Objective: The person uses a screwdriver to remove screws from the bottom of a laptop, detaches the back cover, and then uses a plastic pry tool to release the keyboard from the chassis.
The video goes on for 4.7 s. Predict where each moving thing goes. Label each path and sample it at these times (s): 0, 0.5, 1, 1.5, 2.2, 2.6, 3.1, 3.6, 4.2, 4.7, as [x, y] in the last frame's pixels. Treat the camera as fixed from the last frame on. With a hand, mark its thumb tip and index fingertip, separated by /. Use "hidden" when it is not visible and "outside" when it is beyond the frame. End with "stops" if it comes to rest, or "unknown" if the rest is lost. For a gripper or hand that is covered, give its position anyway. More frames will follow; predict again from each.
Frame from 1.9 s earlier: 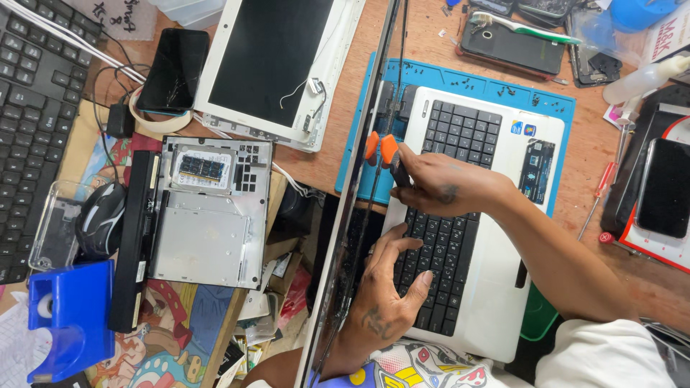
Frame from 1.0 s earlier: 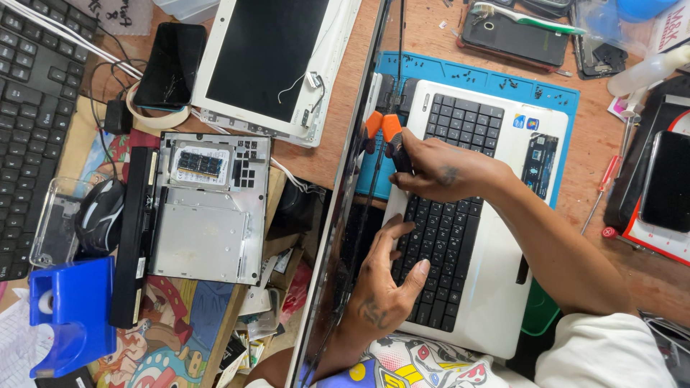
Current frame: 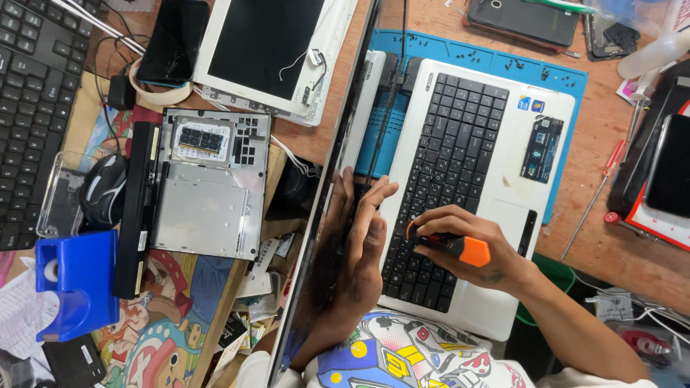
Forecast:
orange and black pry tool: [451, 245] [427, 222] [444, 238] [418, 211] [429, 219] [427, 234] [433, 264] [425, 233] [429, 254] [439, 264]
right hand: [423, 252]/[422, 231] [409, 236]/[414, 216] [415, 245]/[419, 224] [403, 229]/[406, 213] [406, 239]/[409, 218] [403, 253]/[407, 230] [409, 267]/[408, 244] [402, 250]/[404, 230] [402, 258]/[405, 237] [407, 264]/[411, 245]

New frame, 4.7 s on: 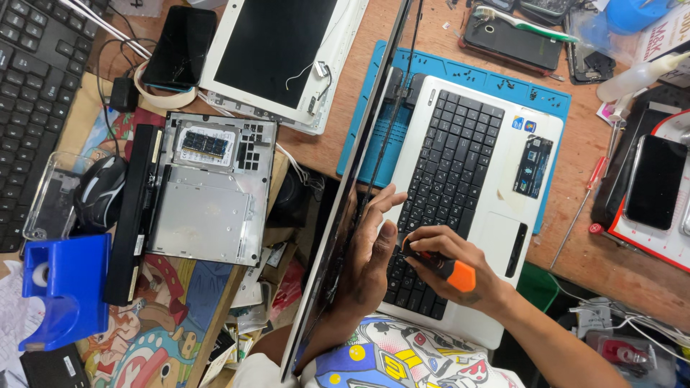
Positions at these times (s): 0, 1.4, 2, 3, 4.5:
orange and black pry tool: [442, 266] [488, 140] [467, 104] [427, 65] [456, 85]
white laptop with black keyboard: [445, 208] [445, 203] [440, 202] [437, 204] [431, 205]
left hand: [388, 225]/[403, 195] [412, 220]/[401, 189] [415, 216]/[402, 184] [421, 213]/[401, 178] [418, 209]/[400, 175]
right hand: [410, 266]/[415, 248] [446, 159]/[457, 135] [437, 118]/[449, 97] [423, 89]/[427, 72] [426, 97]/[444, 90]

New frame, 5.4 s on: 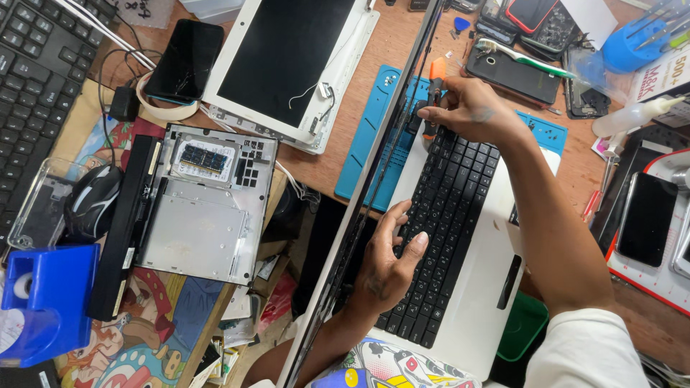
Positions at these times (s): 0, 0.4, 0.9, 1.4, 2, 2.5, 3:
orange and black pry tool: [434, 97] [431, 100] [431, 105] [451, 87] [563, 119] [594, 206] [570, 232]
white laptop with black keyboard: [442, 232] [441, 231] [440, 231] [444, 231] [450, 234] [467, 229] [464, 233]
left hand: [423, 238]/[407, 201] [432, 231]/[410, 196] [438, 211]/[410, 182] [432, 210]/[413, 191] [423, 215]/[419, 192] [434, 239]/[423, 205] [428, 242]/[422, 210]
right hand: [418, 115]/[441, 113] [421, 114]/[431, 113] [421, 114]/[428, 113] [438, 98]/[443, 82] [544, 133]/[564, 103] [577, 210]/[634, 168] [568, 225]/[601, 202]

